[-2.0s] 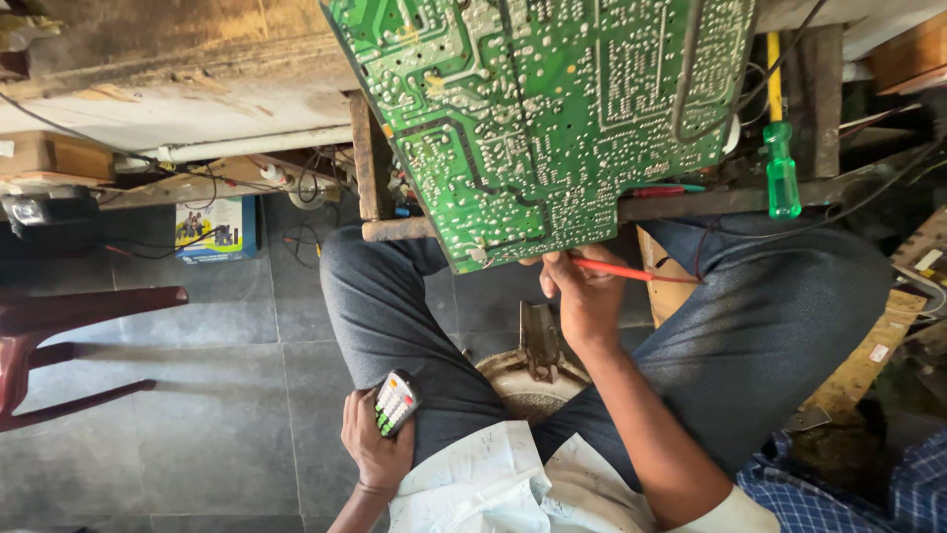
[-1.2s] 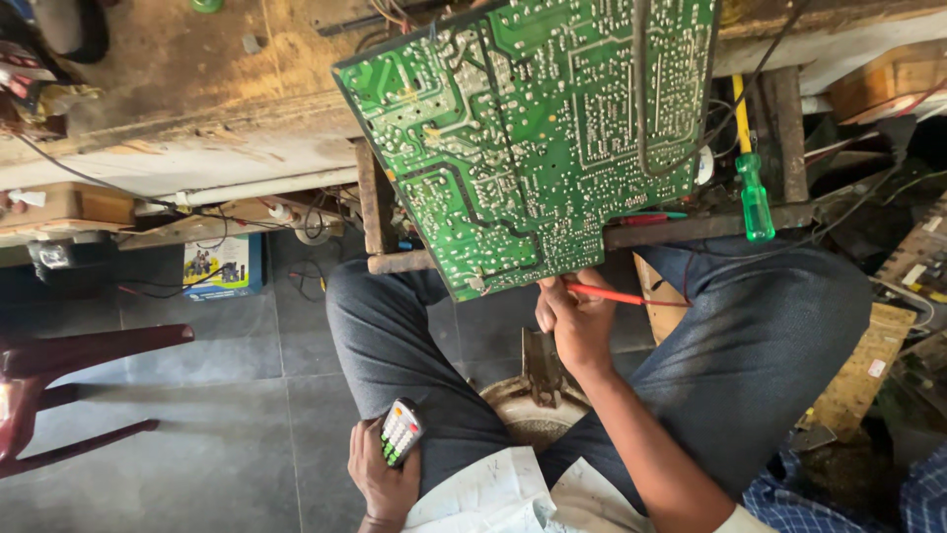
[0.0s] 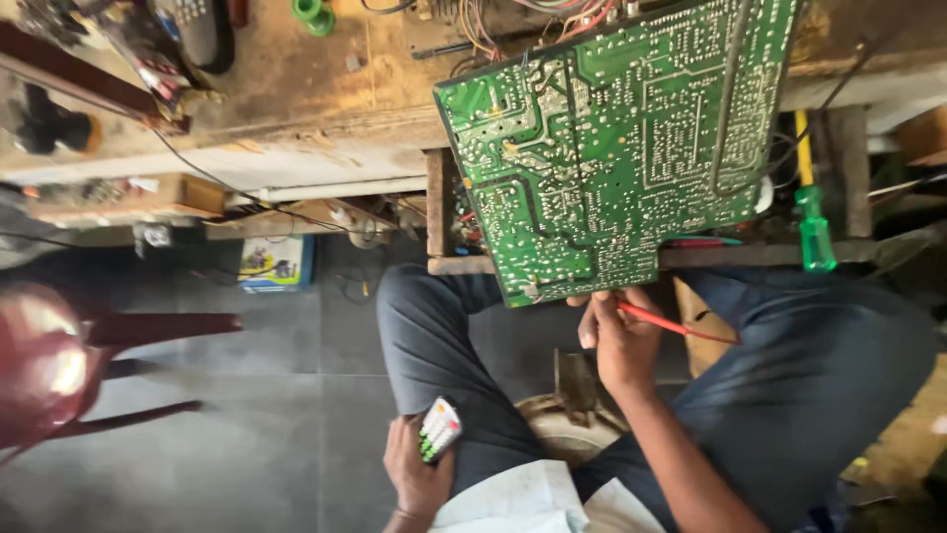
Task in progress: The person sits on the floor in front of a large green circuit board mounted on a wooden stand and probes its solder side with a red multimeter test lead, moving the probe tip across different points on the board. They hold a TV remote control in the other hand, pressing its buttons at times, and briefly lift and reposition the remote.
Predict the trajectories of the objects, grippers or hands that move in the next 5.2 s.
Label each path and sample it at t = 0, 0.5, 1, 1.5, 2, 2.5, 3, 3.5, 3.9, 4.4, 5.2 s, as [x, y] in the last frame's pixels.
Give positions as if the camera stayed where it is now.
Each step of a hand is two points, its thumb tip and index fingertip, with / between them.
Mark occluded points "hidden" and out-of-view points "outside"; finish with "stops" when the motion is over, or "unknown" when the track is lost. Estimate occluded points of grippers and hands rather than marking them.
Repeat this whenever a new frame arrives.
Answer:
black TV remote control: [438, 431] [323, 415] [317, 362] [310, 295] [395, 361] [8, 498] [235, 365] [511, 460] [504, 452] [490, 445] [503, 438]
red multimeter test probe: [651, 318] [651, 321] [657, 327] [662, 339] [657, 360] [646, 330] [634, 349] [619, 374] [614, 397] [627, 383] [599, 403]
left hand: [445, 439]/[429, 412] [352, 416]/[346, 410] unknown
right hand: [603, 289]/[593, 292] [604, 291]/[597, 291] [604, 296]/[594, 298] [607, 317]/[594, 303] [606, 338]/[590, 324] [636, 315]/[619, 313] [623, 306]/[584, 294] [628, 389]/[577, 334] [566, 385]/[561, 358] [578, 382]/[575, 366] [555, 391]/[541, 380]

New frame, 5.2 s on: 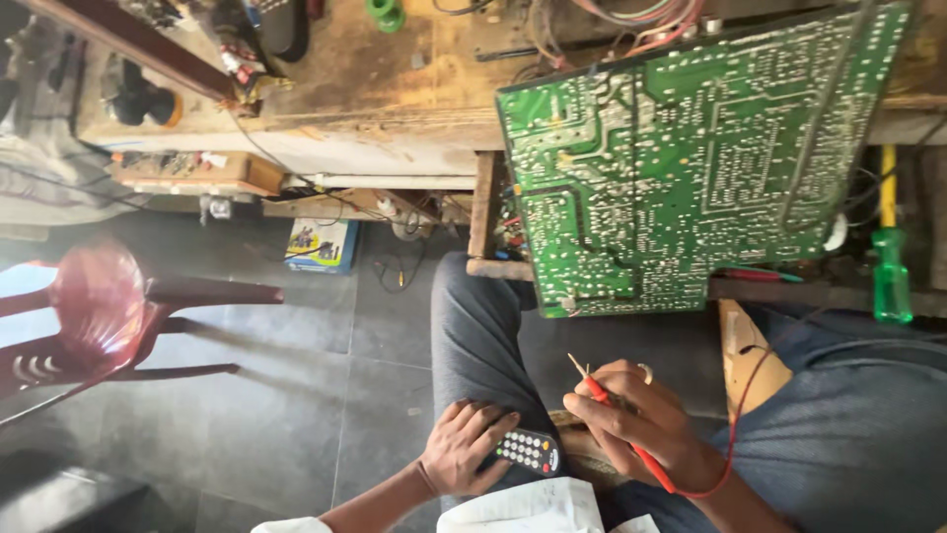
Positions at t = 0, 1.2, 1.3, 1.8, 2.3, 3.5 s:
black TV remote control: [521, 449] [523, 448] [523, 449] [524, 442] [121, 202] [523, 511]
red multimeter test probe: [627, 431] [616, 352] [615, 352] [614, 351] [624, 341] [679, 410]
left hand: [506, 463]/[515, 414] [506, 465]/[513, 418] [505, 467]/[513, 418] [504, 459]/[509, 411] [323, 299]/[123, 265] [498, 503]/[520, 470]
right hand: [582, 412]/[569, 399] [589, 371]/[580, 366] [589, 373]/[579, 363] [583, 375]/[574, 364] [590, 365]/[580, 362] [631, 403]/[632, 376]

